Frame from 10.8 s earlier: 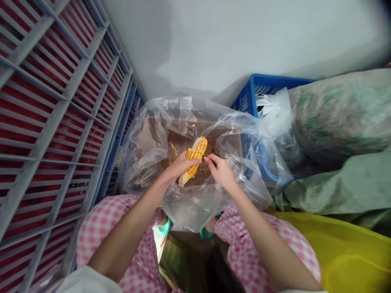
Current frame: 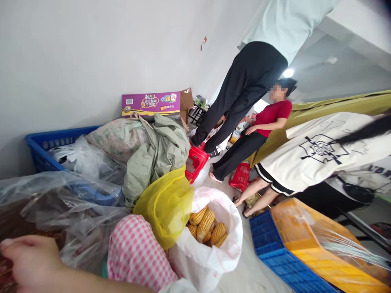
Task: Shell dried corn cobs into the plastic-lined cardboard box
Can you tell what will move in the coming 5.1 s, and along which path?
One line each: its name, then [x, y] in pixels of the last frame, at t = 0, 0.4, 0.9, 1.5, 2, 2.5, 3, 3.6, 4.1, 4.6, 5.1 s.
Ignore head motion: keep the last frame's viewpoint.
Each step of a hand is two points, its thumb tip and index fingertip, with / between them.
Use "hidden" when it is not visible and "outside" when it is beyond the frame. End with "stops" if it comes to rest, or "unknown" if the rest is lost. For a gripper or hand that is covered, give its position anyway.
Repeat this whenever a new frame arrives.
small green-handled pick tool: hidden [22, 242] [3, 234] [11, 238] [21, 233] [34, 230] [29, 229] [9, 239] [1, 237] outside outside

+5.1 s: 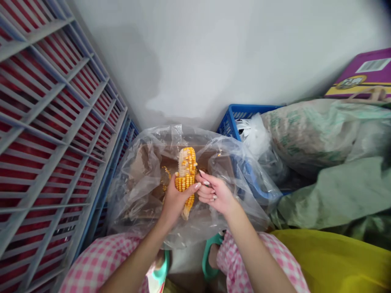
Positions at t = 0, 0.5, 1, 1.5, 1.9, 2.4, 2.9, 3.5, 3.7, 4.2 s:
partly shelled yellow corn cob: [186, 179] [181, 178] [181, 179] [176, 184] [176, 184] [178, 184] stops
small green-handled pick tool: [204, 181] [197, 180] [199, 183] [198, 192] stops
left hand: [196, 184]/[187, 176] [193, 182]/[185, 175] [194, 187]/[184, 178] [192, 202]/[182, 188] [195, 205]/[184, 190] [192, 209]/[183, 187] [194, 208]/[183, 187] [195, 204]/[182, 187] stops
right hand: [201, 173]/[207, 186] [196, 173]/[201, 186] [200, 177]/[205, 192] [199, 188]/[202, 207] [198, 192]/[200, 212] stops

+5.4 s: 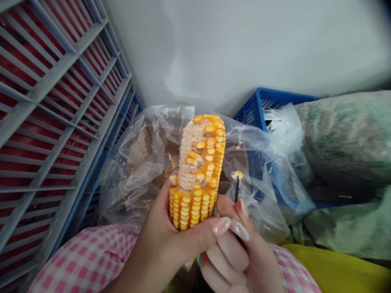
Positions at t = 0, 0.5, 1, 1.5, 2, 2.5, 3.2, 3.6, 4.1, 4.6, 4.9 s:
right hand: [237, 201]/[232, 237] [240, 200]/[237, 236] [240, 202]/[236, 237] [241, 201]/[243, 235] [232, 203]/[229, 234] [242, 202]/[241, 240] [238, 200]/[239, 238] [238, 200]/[235, 237] stops

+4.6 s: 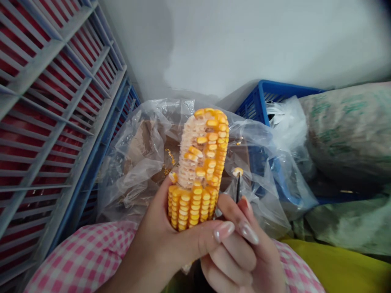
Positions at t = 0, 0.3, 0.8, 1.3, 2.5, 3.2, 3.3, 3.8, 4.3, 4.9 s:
partly shelled yellow corn cob: [199, 177] [199, 176] [199, 176] [199, 176] [182, 178] [200, 190] [205, 194] [202, 185] [204, 191] [204, 193]
small green-handled pick tool: [238, 199] [237, 199] [238, 199] [237, 199] [220, 180] [225, 171] [225, 171] [227, 169] stops
left hand: [233, 223]/[210, 185] [233, 223]/[208, 186] [233, 222]/[204, 183] [230, 222]/[207, 187] [205, 187]/[190, 167] [216, 196]/[210, 178] [213, 186]/[212, 180] [206, 172]/[203, 180] [206, 167]/[211, 179] [202, 167]/[209, 181]
right hand: [239, 201]/[233, 237] [238, 200]/[235, 238] [237, 199]/[238, 237] [237, 199]/[240, 236] [223, 161]/[214, 149] [238, 152]/[214, 155] [233, 154]/[213, 163] [220, 160]/[214, 162] [219, 162]/[212, 163] [218, 161]/[212, 166]

